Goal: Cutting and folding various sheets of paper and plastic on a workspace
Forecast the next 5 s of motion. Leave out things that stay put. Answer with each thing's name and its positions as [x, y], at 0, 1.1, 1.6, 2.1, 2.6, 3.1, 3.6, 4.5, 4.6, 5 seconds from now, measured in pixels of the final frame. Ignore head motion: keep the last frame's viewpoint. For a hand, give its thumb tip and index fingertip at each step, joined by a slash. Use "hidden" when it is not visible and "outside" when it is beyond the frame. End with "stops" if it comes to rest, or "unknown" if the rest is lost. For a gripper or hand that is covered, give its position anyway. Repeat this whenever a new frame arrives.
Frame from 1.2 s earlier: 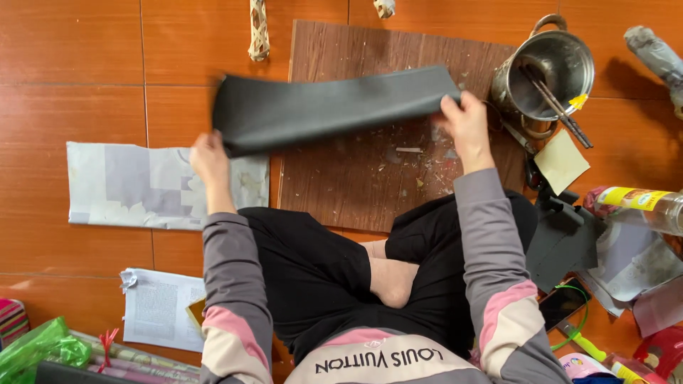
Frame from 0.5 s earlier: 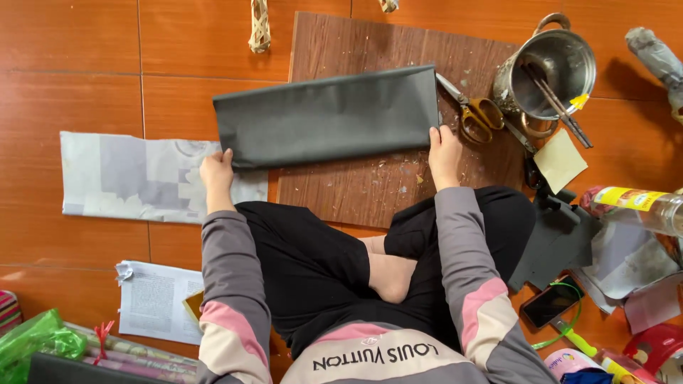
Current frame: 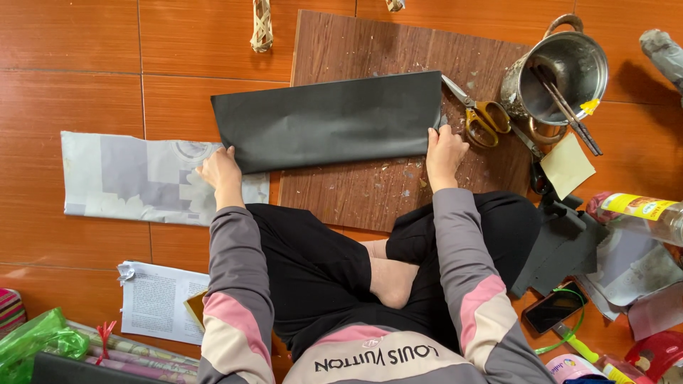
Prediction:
dark gray paper sheet: [329, 122] [320, 120] [321, 125] [331, 118] [331, 118] [331, 118] [334, 120] [353, 130] [356, 132] [364, 137]
gold-handled scissors: [476, 113] [476, 113] [476, 113] [476, 113] [469, 110] [401, 176] [398, 181] [388, 199] [390, 194] [395, 184]
left hand: [232, 148]/[230, 158] [339, 143]/[335, 118] [261, 110]/[245, 86] [224, 129]/[201, 121] [352, 184]/[355, 182] [355, 170]/[352, 164] [356, 152]/[348, 158] [373, 159]/[365, 168] [374, 161]/[366, 170] [378, 168]/[369, 177]
right hand: [430, 129]/[438, 135] [322, 120]/[320, 100] [391, 87]/[403, 60] [402, 131]/[412, 102] [482, 142]/[491, 110] [411, 209]/[411, 174] [393, 208]/[402, 174] [384, 191]/[381, 194] [389, 186]/[381, 189] [395, 174]/[385, 183]

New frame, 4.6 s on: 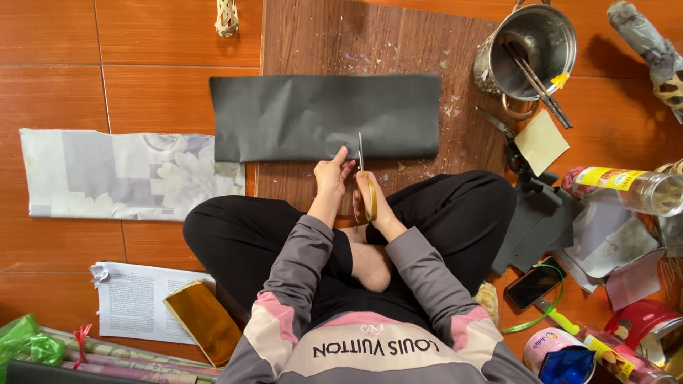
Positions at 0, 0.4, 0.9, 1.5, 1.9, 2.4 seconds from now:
dark gray paper sheet: [326, 117] [334, 122] [339, 129] [330, 127] [296, 129] [366, 122]
gold-handled scissors: [364, 180] [368, 169] [368, 152] [363, 132] [359, 130] [463, 131]
left hand: [345, 146]/[338, 157] [350, 154]/[342, 164] [355, 158]/[350, 168] [351, 156]/[345, 167] [349, 155]/[346, 165] [354, 148]/[345, 151]
right hand: [360, 171]/[353, 175] [364, 158]/[356, 168] [363, 142]/[358, 154] [357, 120]/[355, 135] [345, 141]/[355, 128] [441, 138]/[452, 133]

